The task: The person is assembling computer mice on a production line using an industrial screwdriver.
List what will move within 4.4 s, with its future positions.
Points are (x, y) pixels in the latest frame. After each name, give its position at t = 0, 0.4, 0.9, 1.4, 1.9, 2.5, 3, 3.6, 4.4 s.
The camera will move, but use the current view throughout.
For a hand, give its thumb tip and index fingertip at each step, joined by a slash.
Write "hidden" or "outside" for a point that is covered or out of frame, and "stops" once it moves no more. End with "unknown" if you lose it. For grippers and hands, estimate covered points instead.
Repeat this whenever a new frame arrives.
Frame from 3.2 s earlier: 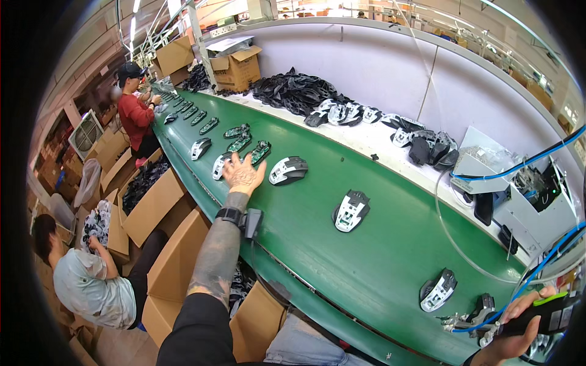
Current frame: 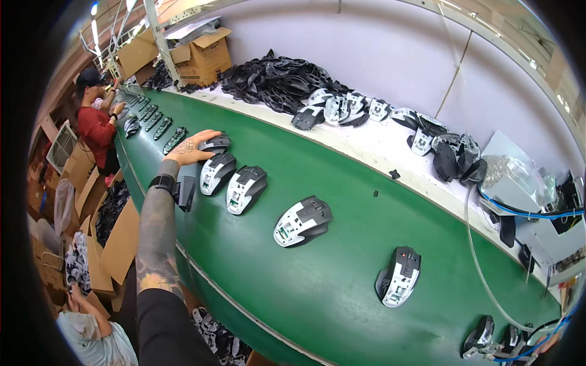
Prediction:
black and white computer mouse: (399, 276) (399, 276) (399, 276) (399, 276) (451, 320) (461, 343) (462, 349) (472, 334) (487, 355)
black and white computer mouse: (214, 144) (215, 141) (209, 148) (212, 231) stops
left hand: (212, 157)/(221, 133) (216, 154)/(219, 133) (215, 156)/(206, 137) (392, 271)/(397, 234) (458, 291)/(459, 289) (462, 313)/(467, 306) (465, 324)/(474, 311) (456, 291)/(462, 287) (470, 323)/(477, 296)

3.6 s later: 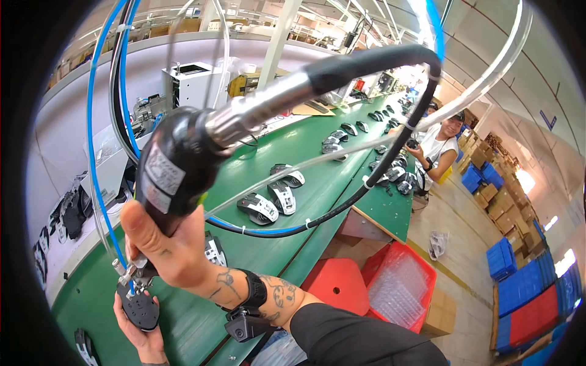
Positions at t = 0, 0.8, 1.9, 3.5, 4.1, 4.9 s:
black and green industrial screwdriver: (167, 192) (171, 212) (138, 269) (119, 287) (134, 240) (158, 212)
black and white computer mouse: (139, 306) (139, 313) (116, 318) (117, 312) (171, 288) (171, 288)
black and white computer mouse: (85, 347) (85, 347) (85, 347) (85, 347) (85, 347) (156, 309)
left hand: (117, 297)/(124, 285) (130, 303)/(130, 277) (111, 303)/(109, 281) (134, 297)/(122, 283) (98, 308)/(75, 292) (128, 298)/(136, 276)
right hand: (124, 219)/(137, 180) (203, 173)/(150, 174) (153, 252)/(108, 226) (116, 277)/(91, 244) (135, 198)/(113, 203) (194, 161)/(136, 163)

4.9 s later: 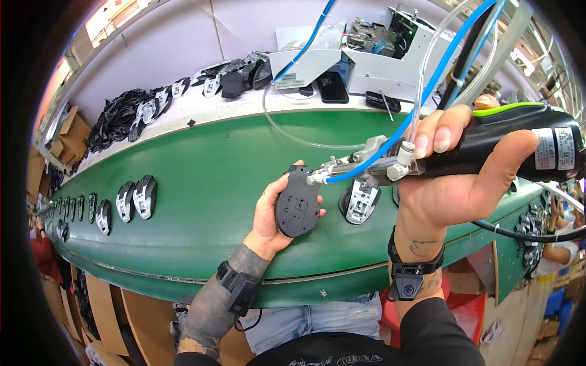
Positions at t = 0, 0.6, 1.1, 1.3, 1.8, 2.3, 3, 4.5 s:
black and green industrial screwdriver: (472, 146) (472, 148) (482, 154) (478, 151) (478, 148) (472, 149) (474, 158) (478, 171)
black and white computer mouse: (298, 201) (300, 206) (294, 201) (293, 201) (296, 204) (298, 204) (298, 208) (243, 190)
left hand: (285, 177)/(304, 163) (286, 181)/(307, 168) (279, 182)/(298, 163) (277, 184)/(296, 160) (280, 185)/(300, 161) (285, 182)/(303, 167) (288, 188)/(307, 170) (247, 168)/(253, 156)
right hand: (534, 148)/(476, 97) (538, 156)/(476, 93) (545, 162)/(489, 95) (541, 159)/(483, 96) (539, 159)/(482, 97) (537, 157)/(479, 96) (537, 169)/(479, 104) (564, 190)/(488, 92)

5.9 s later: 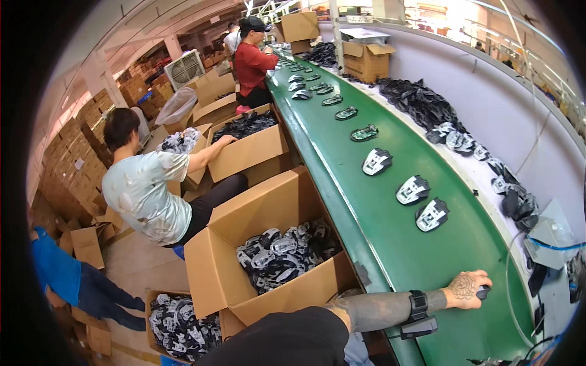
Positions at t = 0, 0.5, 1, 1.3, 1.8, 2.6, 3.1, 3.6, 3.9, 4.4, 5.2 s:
black and white computer mouse: (482, 291) (507, 340) stops
black and white computer mouse: (432, 215) (441, 211) (500, 296) (496, 312) (496, 312) (490, 317) (488, 307) (489, 296) (489, 296) (488, 276) (491, 282)
left hand: (475, 302)/(487, 285) (442, 219)/(444, 199) (500, 273)/(505, 273) (494, 296)/(504, 290) (493, 298)/(504, 291) (495, 296)/(501, 302) (494, 293)/(499, 292) (495, 282)/(501, 276) (496, 282)/(503, 276) (493, 260)/(495, 256) (496, 265)/(502, 262)

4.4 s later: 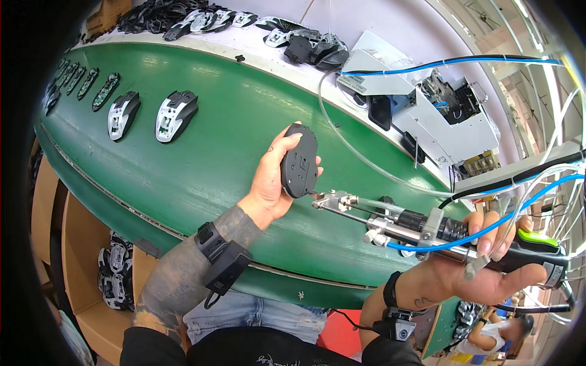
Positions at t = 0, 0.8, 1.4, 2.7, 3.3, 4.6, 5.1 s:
black and green industrial screwdriver: (494, 245) (493, 242) (480, 224) (509, 243) (505, 237) (495, 248) (493, 249)
black and white computer mouse: (299, 160) (305, 168) (302, 152) (375, 225) stops
black and white computer mouse: (176, 115) (176, 115) (176, 115) (319, 201) (318, 205) (299, 180) (301, 177)
left hand: (295, 136)/(300, 127) (300, 142)/(313, 130) (312, 161)/(312, 135) (315, 184)/(326, 164) (320, 186)/(332, 168) (298, 148)/(312, 148) (297, 149)/(310, 146)
right hand: (538, 278)/(532, 211) (543, 278)/(525, 212) (546, 241)/(513, 181) (538, 266)/(534, 215) (538, 266)/(532, 209) (542, 281)/(528, 215) (542, 285)/(526, 214)

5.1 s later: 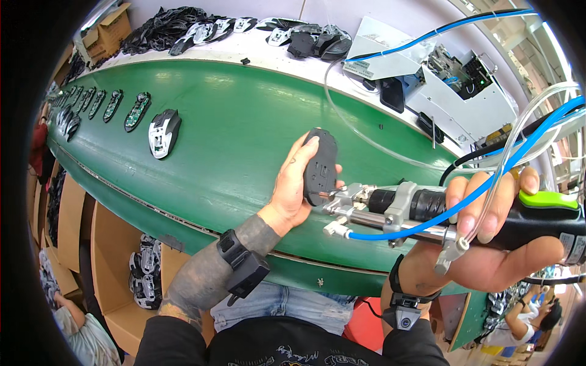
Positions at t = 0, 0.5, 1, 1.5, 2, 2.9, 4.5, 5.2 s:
black and green industrial screwdriver: (499, 218) (493, 204) (475, 189) (521, 205) (512, 198) (520, 211) (522, 222) (505, 212)
black and white computer mouse: (320, 167) (318, 161) (312, 148) (393, 173) stops
black and white computer mouse: (164, 134) (164, 134) (164, 134) (164, 134) (298, 163) (368, 194) (343, 165) (338, 169)
left hand: (310, 141)/(324, 137) (300, 131)/(322, 132) (329, 156)/(319, 131) (256, 130)/(237, 105) (303, 172)/(301, 144) (334, 172)/(354, 167) (313, 135)/(326, 136) (312, 143)/(328, 143)
right hand: (555, 258)/(529, 178) (555, 238)/(524, 165) (540, 198)/(495, 149) (549, 196)/(521, 168) (558, 207)/(536, 165) (556, 240)/(542, 177) (562, 257)/(553, 190) (555, 252)/(527, 171)

